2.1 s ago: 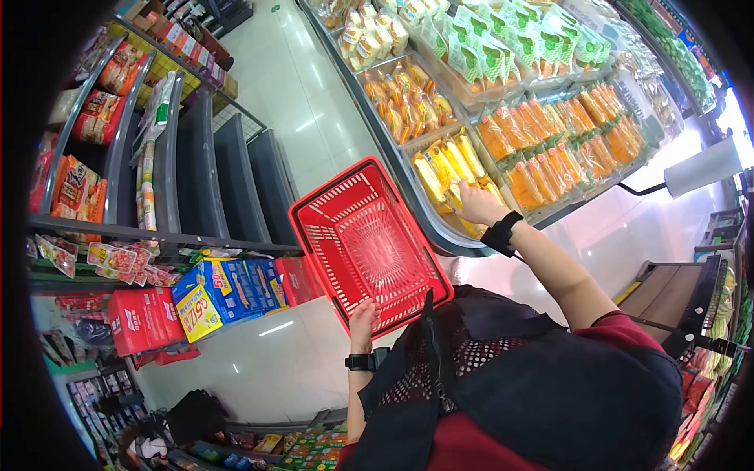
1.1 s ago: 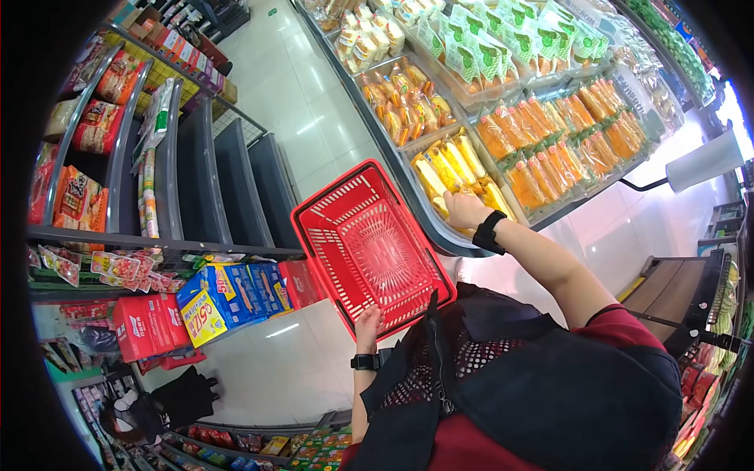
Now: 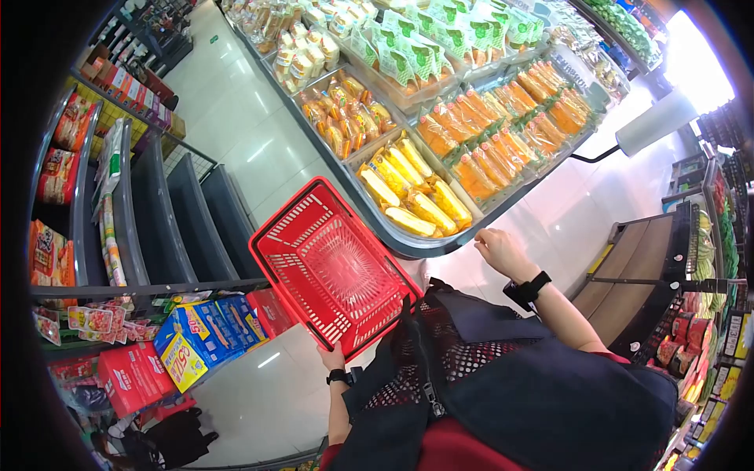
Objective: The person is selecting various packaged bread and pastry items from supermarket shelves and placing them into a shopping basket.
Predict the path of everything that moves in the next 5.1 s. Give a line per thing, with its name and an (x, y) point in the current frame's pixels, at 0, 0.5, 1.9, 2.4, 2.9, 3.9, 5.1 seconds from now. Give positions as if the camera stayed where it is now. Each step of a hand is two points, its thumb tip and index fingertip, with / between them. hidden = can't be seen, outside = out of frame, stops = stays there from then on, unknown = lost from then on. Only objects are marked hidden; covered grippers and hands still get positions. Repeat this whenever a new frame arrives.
red shopping basket: (336, 265) (335, 268) (348, 288) (358, 282) (360, 286) (226, 130) (188, 106)
left hand: (336, 340)/(322, 337) (335, 343)/(324, 342) (389, 350)/(395, 340) (413, 316)/(419, 308) (418, 337)/(422, 330) (248, 218)/(256, 223) (153, 171)/(141, 173)
right hand: (477, 244)/(480, 242) (495, 282)/(497, 276) (436, 329)/(422, 321) (435, 323)/(425, 317) (437, 327)/(428, 321) (218, 132)/(220, 128) (217, 113)/(224, 104)

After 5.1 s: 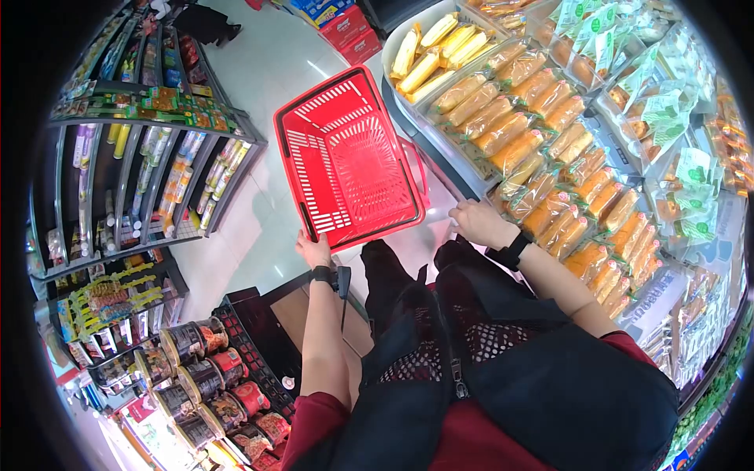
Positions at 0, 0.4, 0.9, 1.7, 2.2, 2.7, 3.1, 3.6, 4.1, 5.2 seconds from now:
red shopping basket: (351, 162) (351, 160) (365, 170) stops
orange bread packet: (516, 151) (516, 151) (516, 151) (507, 142) (527, 152) (427, 206) (376, 213) (393, 204) (421, 196) (393, 195)
orange bread packet: (502, 134) (502, 134) (502, 134) (502, 134) (502, 134) (502, 134) (502, 134) (502, 134) (502, 134) (489, 150)
left hand: (322, 232)/(298, 230) (331, 239)/(308, 236) (366, 260)/(336, 252) (331, 218)/(327, 210) (355, 210)/(350, 200) (389, 185)/(396, 150) (376, 218)/(379, 201) (391, 204)/(386, 196) (417, 200)/(413, 193) (410, 173)/(437, 165)
right hand: (456, 229)/(457, 217) (456, 231)/(456, 219) (452, 233)/(453, 224) (507, 155)/(519, 172) (546, 158)/(552, 169) (466, 178)/(477, 173) (392, 181)/(395, 176) (480, 214)/(478, 214) (515, 233)/(514, 233) (539, 183)/(536, 193)

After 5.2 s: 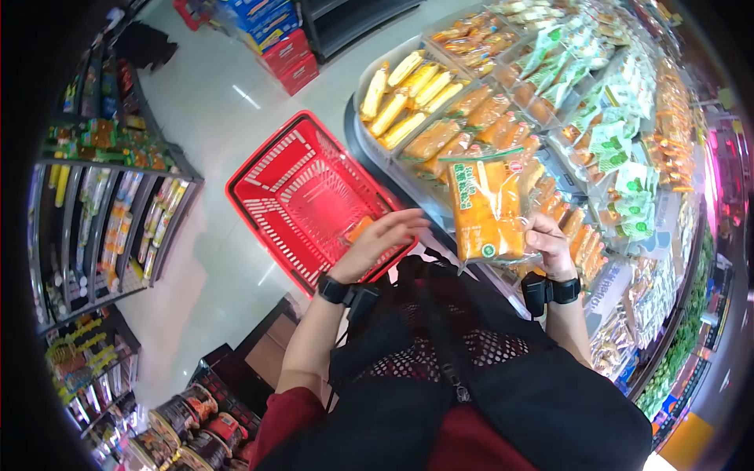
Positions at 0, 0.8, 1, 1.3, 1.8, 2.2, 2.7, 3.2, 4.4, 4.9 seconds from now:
orange bread packet: (488, 207) (325, 240) (355, 233) (366, 229) (356, 227) (356, 227) (356, 227) hidden hidden hidden
orange bread packet: (468, 161) (468, 161) (468, 161) (468, 161) (468, 161) (461, 164) (430, 217) (332, 217) (355, 227) (355, 225)
left hand: (402, 226)/(419, 211) (327, 250)/(321, 239) (355, 244)/(349, 232) (361, 239)/(353, 225) (346, 248)/(334, 232) (321, 254)/(315, 247) (395, 225)/(419, 209) (335, 232)/(327, 208) (344, 235)/(335, 226) (331, 256)/(327, 250)
right hand: (525, 230)/(520, 237) (437, 257)/(434, 257) (468, 269)/(465, 268) (487, 284)/(484, 282) (467, 179)/(465, 190) (461, 174)/(460, 192) (464, 243)/(472, 261) (445, 255)/(440, 257) (466, 197)/(467, 195) (463, 168)/(463, 173)

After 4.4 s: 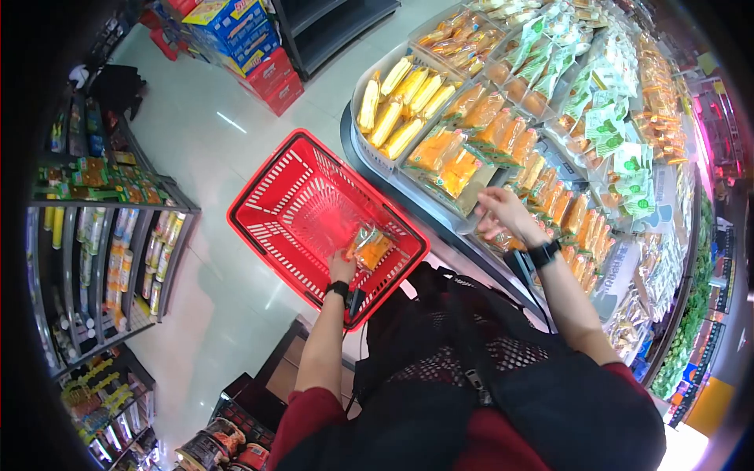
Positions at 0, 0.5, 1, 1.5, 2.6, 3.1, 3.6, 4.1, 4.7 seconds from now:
orange bread packet: (458, 172) (458, 169) (472, 217) (411, 239) (383, 250) (374, 246) stops
orange bread packet: (435, 151) (435, 151) (435, 151) (435, 151) (435, 151) (448, 161) (468, 216) (413, 230) (342, 231)
left hand: (355, 258)/(344, 250) (347, 280)/(342, 275) (410, 236)/(416, 223) (395, 256)/(392, 235) (370, 260)/(363, 244) (358, 264)/(350, 257) (408, 243)/(410, 227) (406, 256)/(402, 232) (341, 244)/(335, 236)
right hand: (478, 200)/(477, 198) (468, 173)/(468, 177) (501, 218)/(501, 226) (462, 235)/(458, 241) (489, 227)/(482, 222) (446, 166)/(448, 165) (477, 238)/(466, 206) (432, 252)/(419, 217) (469, 195)/(461, 187)

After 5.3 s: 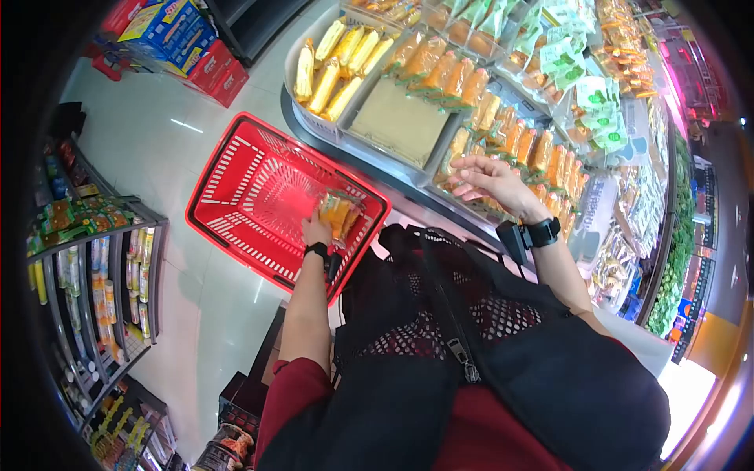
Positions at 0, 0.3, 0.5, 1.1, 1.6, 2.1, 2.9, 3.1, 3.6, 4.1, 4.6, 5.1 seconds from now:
orange bread packet: (472, 88) (472, 88) (477, 94) (492, 117) (352, 227) (301, 228) (340, 225) (337, 225) (331, 235) (331, 235) hidden hidden
orange bread packet: (457, 79) (457, 79) (457, 79) (457, 79) (457, 79) (457, 79) (457, 79) (457, 79) (475, 104) (379, 221) (343, 247) (333, 235)
left hand: (328, 224)/(316, 209) (324, 234)/(306, 222) (311, 244)/(295, 237) (332, 235)/(328, 224) (357, 249)/(344, 216) (308, 250)/(291, 233) (335, 243)/(320, 225) (329, 245)/(310, 228) (321, 259)/(308, 247) (369, 229)/(374, 194) (355, 255)/(347, 220) (327, 243)/(317, 228)
right hand: (465, 172)/(456, 168) (487, 128)/(483, 129) (477, 107)/(483, 119) (507, 128)/(508, 138) (414, 241)/(415, 236) (429, 231)/(426, 223) (467, 163)/(467, 162) (468, 112)/(476, 119) (478, 106)/(483, 112) (438, 222)/(441, 220) (431, 228)/(431, 224) (447, 216)/(445, 213)

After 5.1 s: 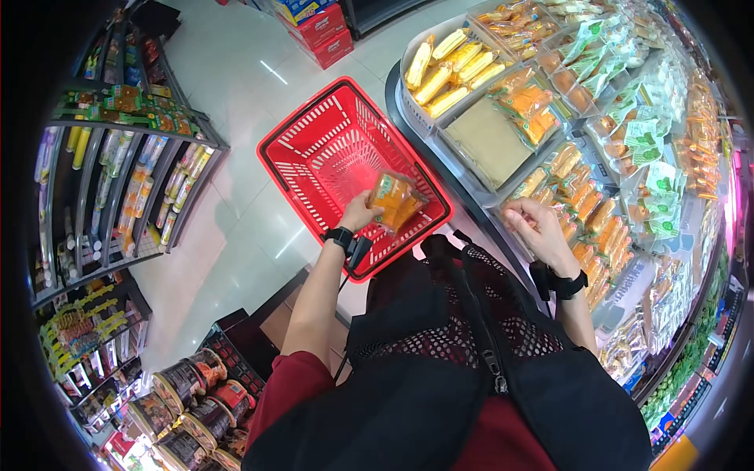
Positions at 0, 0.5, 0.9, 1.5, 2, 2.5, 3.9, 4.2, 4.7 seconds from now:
orange bread packet: (540, 124) (540, 124) (532, 109) (556, 127) (447, 186) (385, 185) (418, 205) (418, 205) hidden
orange bread packet: (528, 101) (528, 101) (528, 101) (528, 101) (528, 101) (528, 101) (523, 112) (495, 147) (429, 193)
left hand: (381, 209)/(377, 193) (389, 210)/(381, 190) (362, 204)/(351, 188) (376, 197)/(365, 181) (440, 197)/(442, 177) (385, 200)/(376, 184) (370, 203)/(362, 189) (415, 181)/(433, 175) (430, 213)/(427, 190)
right hand: (508, 213)/(506, 212) (540, 166)/(536, 172) (526, 124)/(533, 134) (563, 142)/(564, 148) (477, 230)/(483, 219) (492, 217)/(495, 207) (528, 123)/(525, 128) (523, 190)/(522, 190) (508, 214)/(508, 210)

